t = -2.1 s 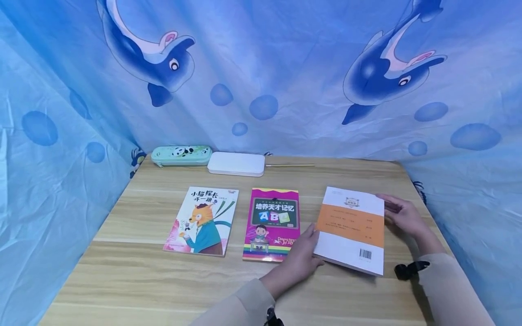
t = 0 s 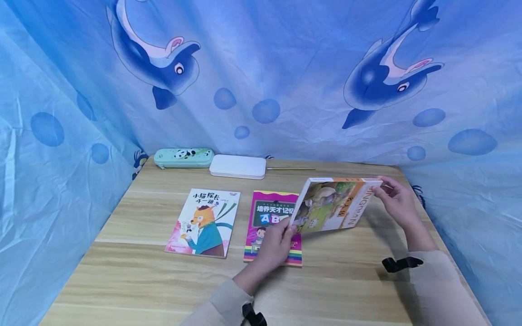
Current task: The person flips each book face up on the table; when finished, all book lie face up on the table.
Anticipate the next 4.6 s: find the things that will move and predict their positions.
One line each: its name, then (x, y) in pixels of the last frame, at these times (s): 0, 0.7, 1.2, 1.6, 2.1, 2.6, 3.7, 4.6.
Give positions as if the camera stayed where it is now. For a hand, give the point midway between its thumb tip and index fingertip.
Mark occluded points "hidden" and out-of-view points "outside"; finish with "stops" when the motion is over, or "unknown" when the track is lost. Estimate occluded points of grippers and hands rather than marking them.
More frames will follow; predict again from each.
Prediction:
orange and white paperback book: (333, 204) (332, 208) (331, 217) (332, 226) (329, 229) (328, 228) (331, 230) (336, 235)
left hand: (294, 225) (293, 236) (298, 234) (292, 228) (288, 223) (287, 217) (295, 212) (306, 229)
right hand: (372, 183) (367, 180) (358, 186) (350, 191) (341, 198) (347, 202) (366, 228) (363, 216)

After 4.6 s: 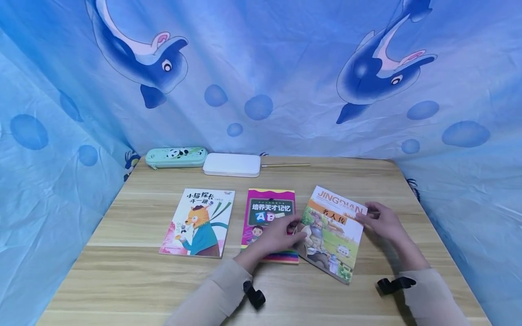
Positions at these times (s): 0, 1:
left hand: (302, 226) (315, 236)

